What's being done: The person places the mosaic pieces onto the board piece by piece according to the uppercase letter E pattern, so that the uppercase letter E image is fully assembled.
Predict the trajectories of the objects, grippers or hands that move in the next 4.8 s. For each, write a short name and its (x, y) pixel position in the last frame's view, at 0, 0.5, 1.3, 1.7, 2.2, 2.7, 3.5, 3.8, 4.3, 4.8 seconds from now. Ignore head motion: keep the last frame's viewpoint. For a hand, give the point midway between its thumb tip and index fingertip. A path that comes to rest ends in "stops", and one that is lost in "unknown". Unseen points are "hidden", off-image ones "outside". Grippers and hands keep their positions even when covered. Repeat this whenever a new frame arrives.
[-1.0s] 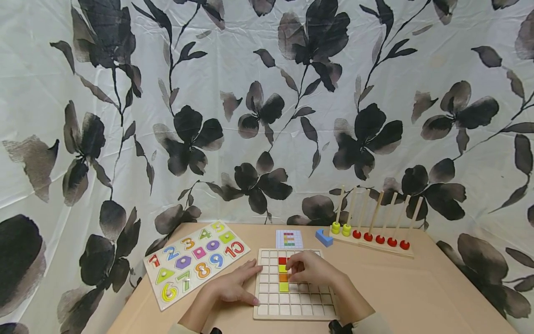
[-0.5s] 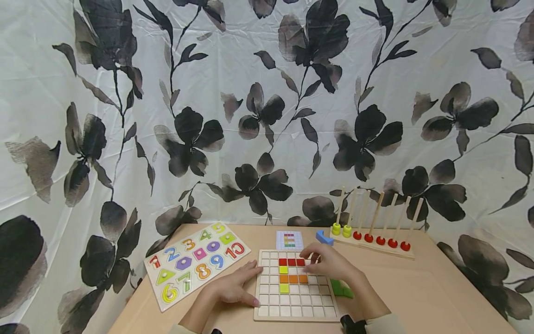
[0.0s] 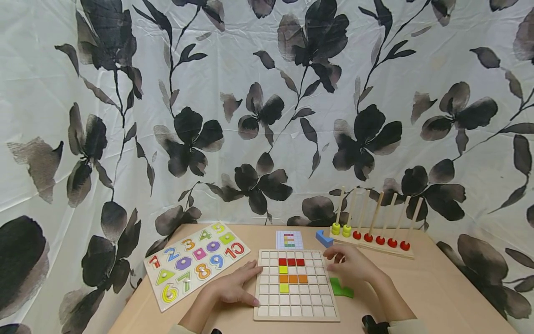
green square mosaic tile: (348, 292) (348, 292) (346, 291) (346, 291) (345, 288) (346, 287) (347, 287) (347, 287) (337, 269) (320, 259)
right hand: (324, 263) (337, 277) (346, 294) (346, 293) (345, 290) (345, 290) (347, 290) (348, 291) (338, 268) (321, 261)

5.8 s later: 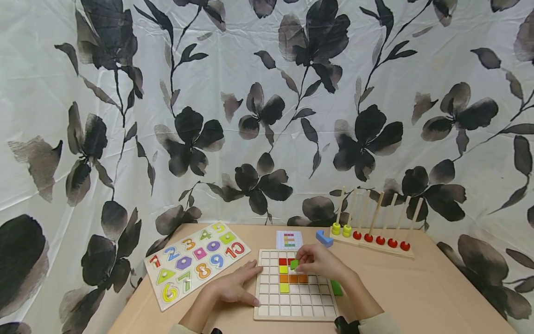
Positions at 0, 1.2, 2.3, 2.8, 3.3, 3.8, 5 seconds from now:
green square mosaic tile: (294, 264) (285, 294) stops
right hand: (295, 268) (285, 299) (285, 301) (289, 283) (301, 270) (313, 265) (333, 282)

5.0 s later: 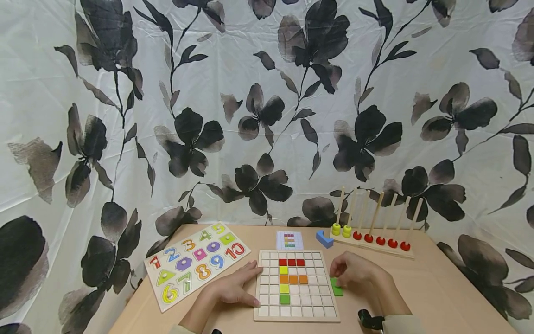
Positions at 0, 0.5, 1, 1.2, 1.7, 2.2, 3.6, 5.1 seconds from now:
green square mosaic tile: (335, 281) (335, 282) (334, 282) (334, 282) (334, 280) (330, 271) (309, 272) (297, 295)
right hand: (333, 282) (333, 284) (334, 284) (333, 284) (333, 282) (330, 270) (306, 272) (297, 299)

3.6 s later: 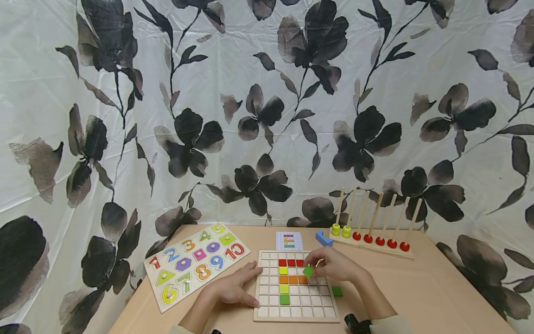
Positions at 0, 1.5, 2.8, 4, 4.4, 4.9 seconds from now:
green square mosaic tile: (309, 272) (296, 295) (295, 298) stops
right hand: (306, 273) (296, 299) (295, 303) (322, 277) (332, 281) (335, 291)

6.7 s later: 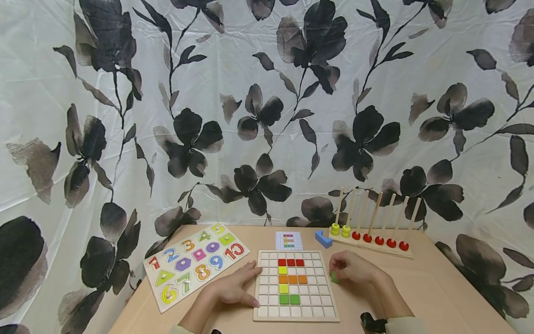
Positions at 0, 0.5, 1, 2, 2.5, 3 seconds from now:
green square mosaic tile: (334, 276) (325, 262) (315, 261) (304, 287) (304, 297) (304, 298)
right hand: (331, 277) (326, 264) (314, 264) (305, 289) (304, 299) (306, 302)

